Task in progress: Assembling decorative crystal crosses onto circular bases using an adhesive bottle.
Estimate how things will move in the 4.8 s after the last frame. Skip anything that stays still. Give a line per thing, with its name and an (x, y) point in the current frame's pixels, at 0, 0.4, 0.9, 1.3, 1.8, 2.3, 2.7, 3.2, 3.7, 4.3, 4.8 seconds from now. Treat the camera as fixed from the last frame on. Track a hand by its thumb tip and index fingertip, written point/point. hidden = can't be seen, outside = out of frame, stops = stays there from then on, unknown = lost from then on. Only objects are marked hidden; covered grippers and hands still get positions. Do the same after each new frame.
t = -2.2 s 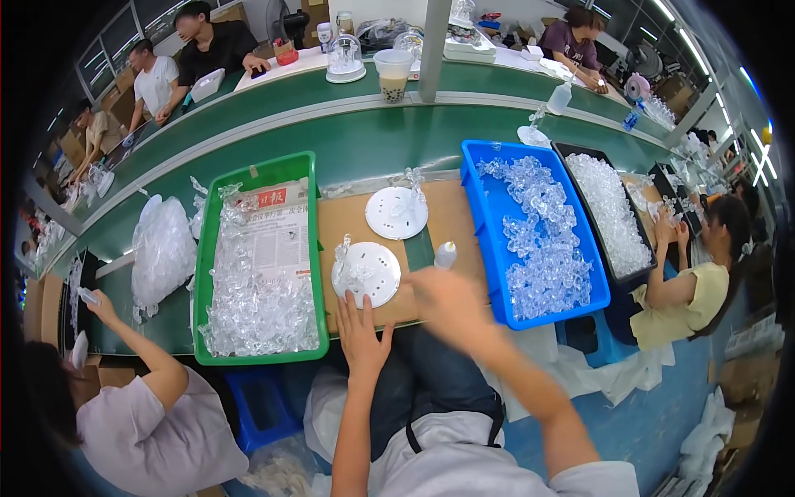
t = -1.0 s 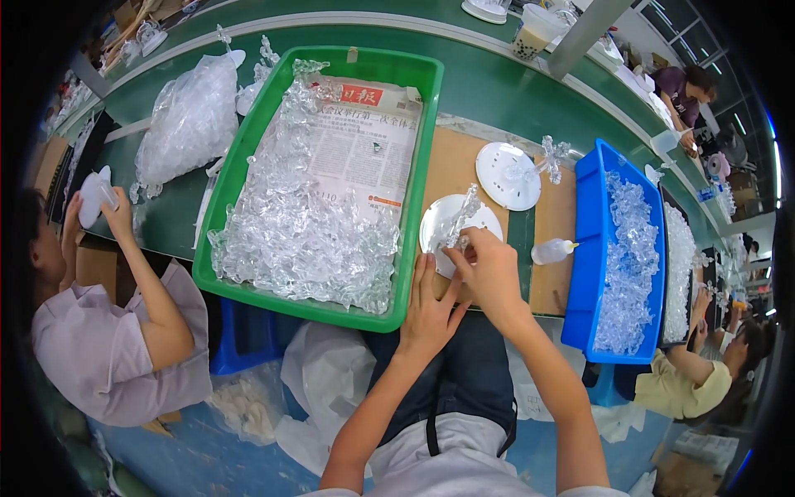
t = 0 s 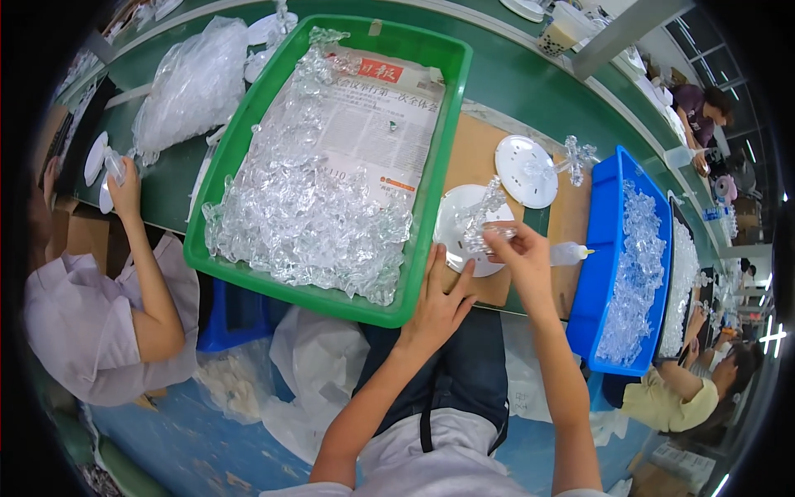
white round base with crystal cross: (475, 229) (475, 229) (475, 229) (475, 229) (474, 226) (508, 239) (514, 239) (510, 235) (514, 240) stops
clear crystal figurine: (484, 237) (467, 238) (470, 236) (467, 235) (471, 237) (525, 258) (539, 267) (534, 264) (537, 268) stops
left hand: (471, 295)/(473, 261) (471, 296)/(471, 264) (471, 295)/(470, 266) (468, 294)/(471, 267) (463, 283)/(467, 260) (489, 273)/(474, 234) (511, 281)/(500, 247) (506, 277)/(502, 251) (507, 284)/(503, 262) stops
right hand: (485, 235)/(487, 227) (465, 241)/(471, 232) (463, 245)/(474, 234) (460, 243)/(478, 244) (461, 237)/(481, 233) (512, 260)/(514, 252) (528, 268)/(529, 259) (522, 267)/(529, 257) (522, 273)/(531, 262) stops

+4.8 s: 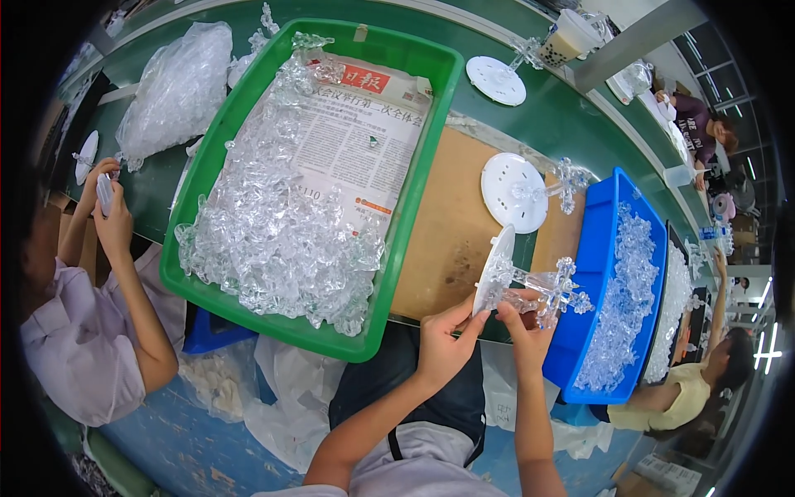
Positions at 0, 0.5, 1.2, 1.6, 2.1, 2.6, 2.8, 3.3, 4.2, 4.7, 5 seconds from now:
white round base with crystal cross: (494, 272) (483, 267) (465, 257) (444, 264) (427, 269) (453, 278) (436, 259) (457, 291) (475, 301) (471, 281) (466, 251)
white round base with crystal cross: (496, 81) (496, 81) (496, 81) (572, 127) (575, 148) (561, 184) (554, 178) stops
clear crystal figurine: (520, 302) (502, 298) (449, 280) (433, 289) (408, 293) (438, 301) (434, 290) (488, 328) (505, 339) (487, 312) (447, 268)
left hand: (484, 313)/(484, 291) (468, 304)/(469, 283) (427, 276)/(432, 262) (405, 286)/(409, 274) (387, 291)/(391, 281) (414, 296)/(419, 283) (407, 292)/(413, 275) (448, 339)/(438, 307) (465, 355)/(460, 330) (453, 321)/(453, 298) (424, 310)/(419, 272)
right hand: (500, 306)/(511, 293) (480, 298)/(493, 290) (473, 316)/(482, 286) (589, 112)/(601, 101) (587, 139)/(589, 130) (592, 172)/(595, 159) (578, 265)/(584, 243) (466, 335)/(476, 316) (480, 342)/(494, 325) (462, 313)/(473, 307) (439, 281)/(449, 269)

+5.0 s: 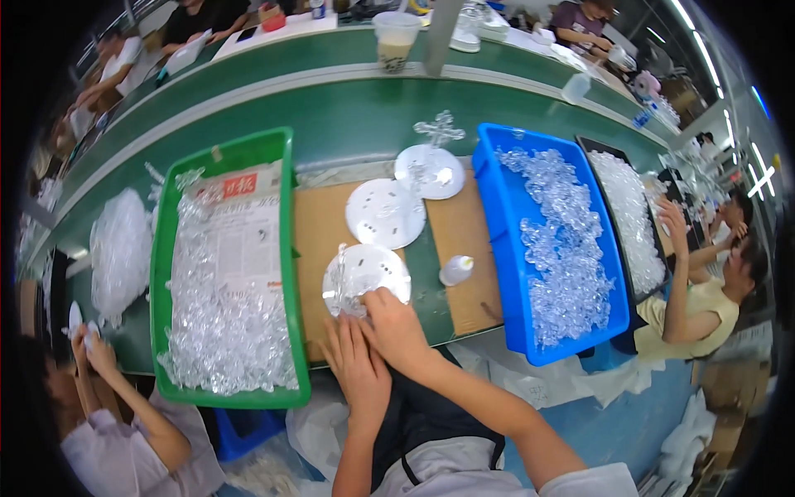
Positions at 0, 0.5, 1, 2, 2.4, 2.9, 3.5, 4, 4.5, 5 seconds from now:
small glue bottle with yellow tip: (456, 271) (456, 271) (456, 271) (456, 271) (446, 291) (428, 343) (428, 338) (429, 334) (427, 338) (403, 355)
clear crystal figurine: hidden (549, 245) (388, 302) stops
left hand: (367, 346)/(343, 318) (370, 349)/(353, 320) (368, 349)/(367, 329) (376, 321)/(367, 304) (371, 324)/(365, 305) (366, 325)/(362, 304) (366, 325)/(362, 305) (368, 325)/(361, 305) (373, 321)/(366, 309) (349, 312)/(332, 293)
right hand: (361, 317)/(363, 304) (551, 257)/(553, 237) (394, 303)/(398, 292) (401, 310)/(404, 294) (438, 304)/(460, 278) (425, 355)/(424, 327) (424, 348)/(425, 322) (425, 345)/(428, 319) (424, 349)/(425, 320) (398, 367)/(404, 340)

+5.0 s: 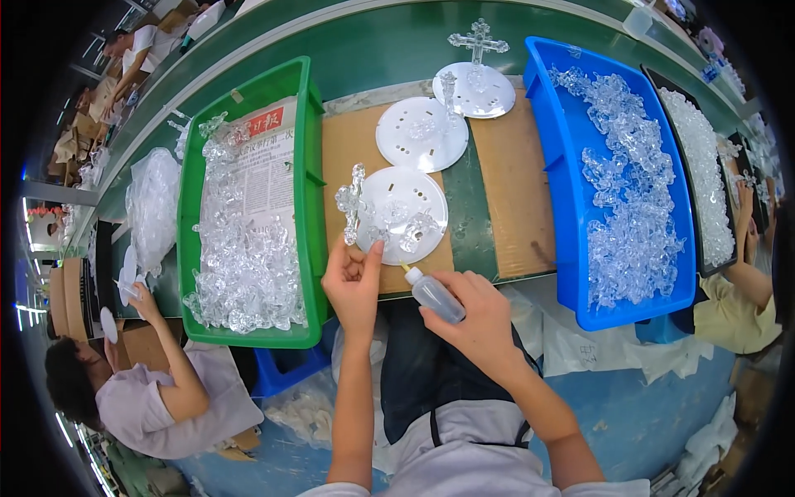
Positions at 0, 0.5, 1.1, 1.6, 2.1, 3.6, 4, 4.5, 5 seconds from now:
white round base with crystal cross: (400, 215) (400, 215) (400, 215) (400, 215) (393, 219) (418, 24) stops
white round base with crystal cross: hidden (229, 87) (229, 87) (229, 87) (229, 87) (388, 241) stops
small glue bottle with yellow tip: (435, 296) (429, 291) (425, 295) (509, 207) hidden (498, 208) stops
clear crystal figurine: hidden hidden hidden hidden hidden hidden hidden (401, 322) (437, 255)
left hand: (380, 244)/(362, 222) (383, 240)/(371, 219) (381, 243)/(367, 220) (388, 245)/(374, 222) (396, 278)/(391, 263) (420, 306)/(402, 282) (420, 301)/(406, 272) (396, 316)/(422, 298) (406, 293)/(394, 269)
right hand: (431, 309)/(440, 278) (425, 302)/(432, 272) (424, 307)/(429, 273) (495, 221)/(524, 188) (400, 201)/(376, 199) (404, 204)/(374, 206) (329, 257)/(319, 230) (418, 333)/(364, 310) (428, 266)/(429, 245)

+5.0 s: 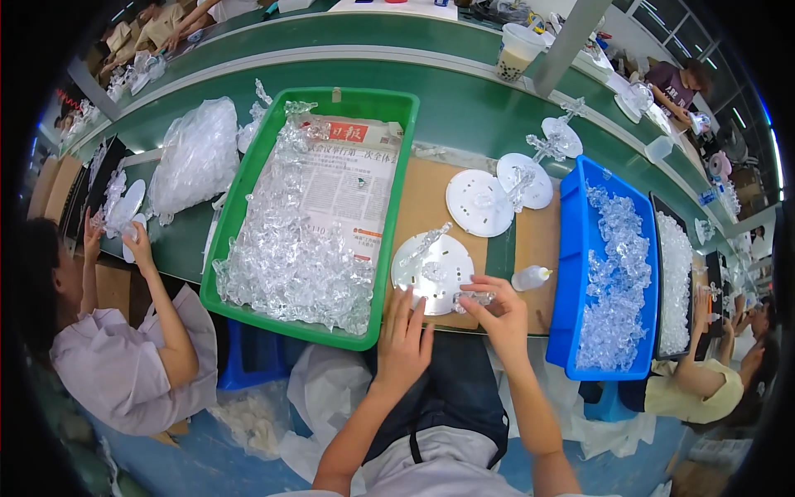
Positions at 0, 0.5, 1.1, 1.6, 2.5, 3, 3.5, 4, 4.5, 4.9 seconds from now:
clear crystal figurine: (472, 299) (436, 294) (432, 298) (432, 297) (417, 290) (409, 295) stops
clear crystal figurine: hidden hidden hidden hidden hidden (586, 265) (549, 317) (449, 293) (440, 299) (438, 295)
left hand: (431, 325)/(428, 302) (442, 343)/(439, 324) (434, 342)/(439, 318) (432, 341)/(440, 314) (435, 349)/(431, 319) (426, 343)/(426, 315) (422, 343)/(426, 317) (423, 343)/(429, 317) (430, 319)/(428, 296) (423, 318)/(422, 296)
right hand: (463, 307)/(466, 290) (424, 300)/(433, 288) (423, 302)/(434, 290) (423, 301)/(433, 294) (415, 306)/(425, 286) (590, 276)/(597, 262) (564, 327)/(570, 307) (453, 295)/(460, 285) (475, 307)/(491, 290) (501, 285)/(528, 276)

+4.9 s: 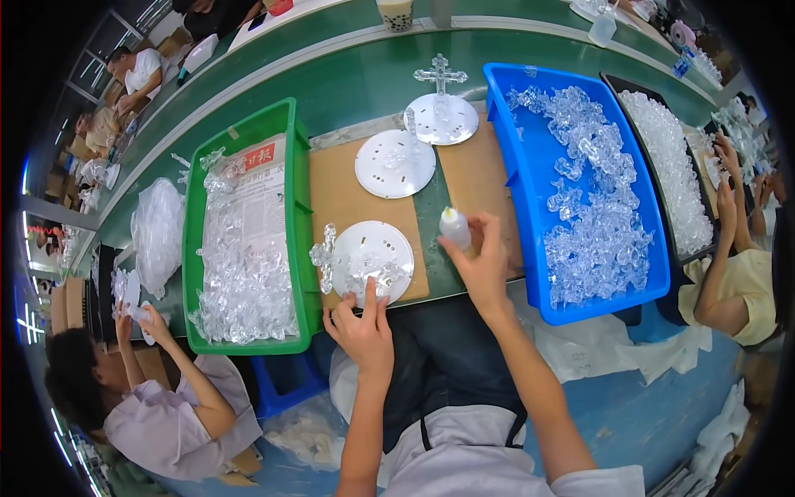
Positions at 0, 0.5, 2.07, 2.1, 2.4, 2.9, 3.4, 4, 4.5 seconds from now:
small glue bottle with yellow tip: (455, 229) (437, 318) (434, 312) (435, 311) (440, 316) (403, 330) stops
left hand: (383, 301)/(371, 280) (379, 304)/(366, 283) (381, 304)/(368, 283) (382, 304)/(368, 283) (384, 303)/(370, 281) (353, 295)/(340, 289) (353, 289)/(345, 275) stops
right hand: (446, 241)/(475, 220) (434, 332)/(440, 307) (430, 325)/(437, 303) (431, 326)/(439, 303) (434, 329)/(446, 304) (400, 342)/(413, 319) (392, 338)/(404, 319) (388, 338)/(401, 321) (395, 342)/(408, 318)

